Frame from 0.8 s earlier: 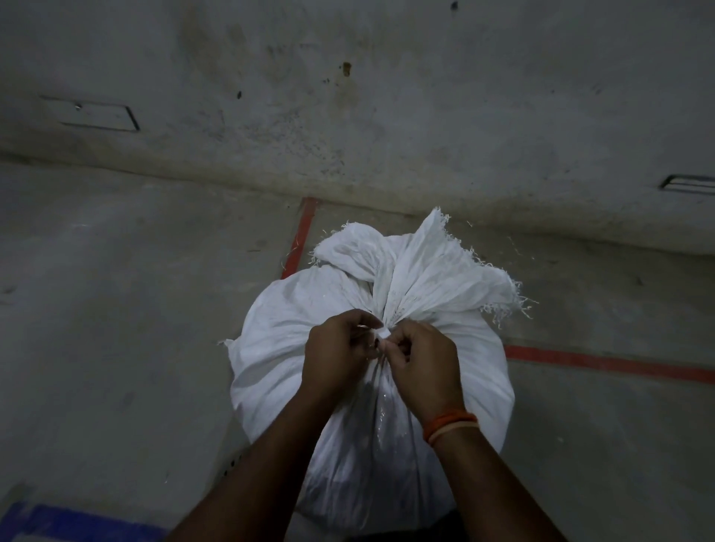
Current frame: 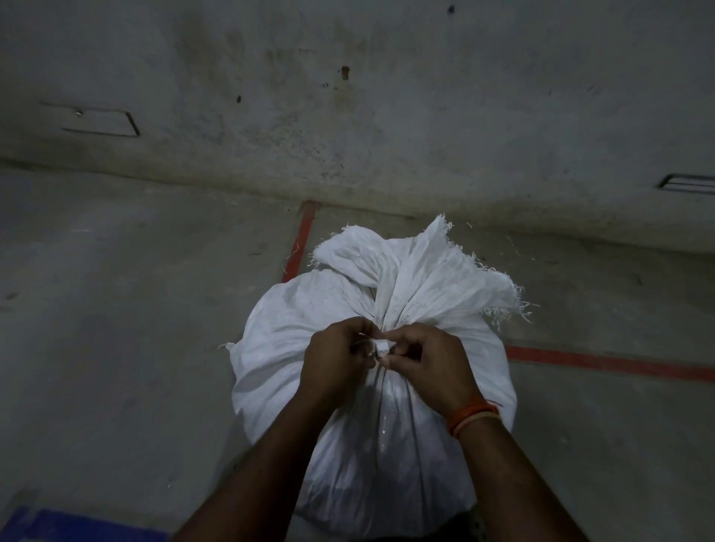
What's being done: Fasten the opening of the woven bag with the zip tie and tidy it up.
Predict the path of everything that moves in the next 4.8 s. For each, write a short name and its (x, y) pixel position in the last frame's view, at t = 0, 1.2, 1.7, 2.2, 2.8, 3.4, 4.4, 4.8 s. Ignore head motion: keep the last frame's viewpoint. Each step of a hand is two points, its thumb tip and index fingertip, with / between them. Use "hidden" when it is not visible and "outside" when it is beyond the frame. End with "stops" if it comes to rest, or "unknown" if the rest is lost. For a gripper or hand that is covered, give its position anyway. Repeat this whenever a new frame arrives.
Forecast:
white woven bag: (375, 386) (407, 355) (424, 404) (408, 428) (404, 437) (401, 436) (381, 426) (383, 419)
white zip tie with tag: (381, 346) (398, 408) stops
left hand: (365, 347)/(378, 341) (448, 173)/(446, 143) (516, 110)/(456, 202) (488, 227)/(392, 103) (505, 256)/(481, 188) (453, 214)/(447, 264) (408, 251)/(390, 297) (386, 258)/(376, 284)
right hand: (383, 360)/(381, 335) (446, 143)/(425, 153) (492, 130)/(496, 112) (511, 155)/(498, 184) (468, 207)/(433, 232) (454, 268)/(448, 243) (452, 274)/(464, 260) (441, 280)/(424, 302)

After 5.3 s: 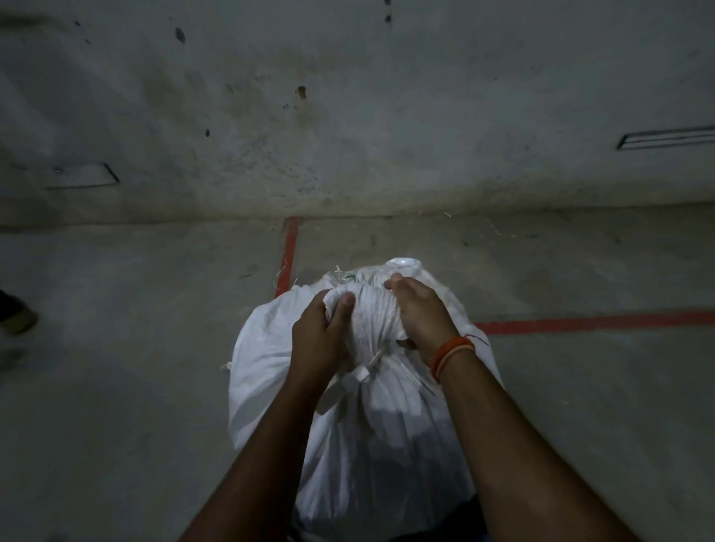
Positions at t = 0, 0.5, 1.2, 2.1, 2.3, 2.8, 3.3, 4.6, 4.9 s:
white woven bag: (366, 393) (365, 388) (363, 395) (358, 358) (353, 311) outside outside outside outside
white zip tie with tag: (361, 373) (361, 373) (361, 373) (351, 291) (354, 188) hidden hidden outside outside
left hand: (347, 291)/(354, 302) (321, 293)/(340, 306) (331, 359)/(329, 314) (328, 310)/(331, 298) (329, 246)/(326, 238) outside unknown
right hand: (395, 273)/(380, 283) (376, 294)/(377, 307) (392, 384)/(383, 307) (400, 298)/(388, 289) (411, 233)/(401, 230) outside outside outside outside

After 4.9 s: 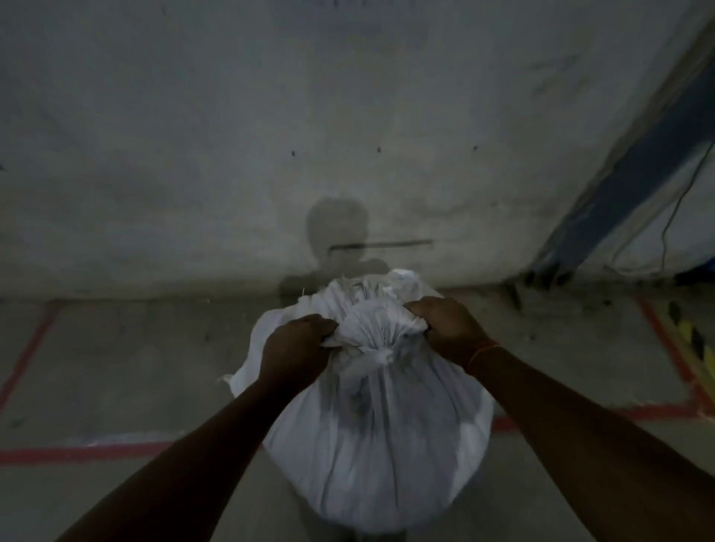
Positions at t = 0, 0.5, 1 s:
white woven bag: (369, 397) (357, 411) (355, 415)
white zip tie with tag: (381, 356) (357, 403) (363, 421)
left hand: (339, 339)/(337, 334) (332, 400)/(333, 383) (330, 392)/(335, 371)
right hand: (415, 325)/(405, 315) (396, 386)/(386, 371) (387, 401)/(385, 371)

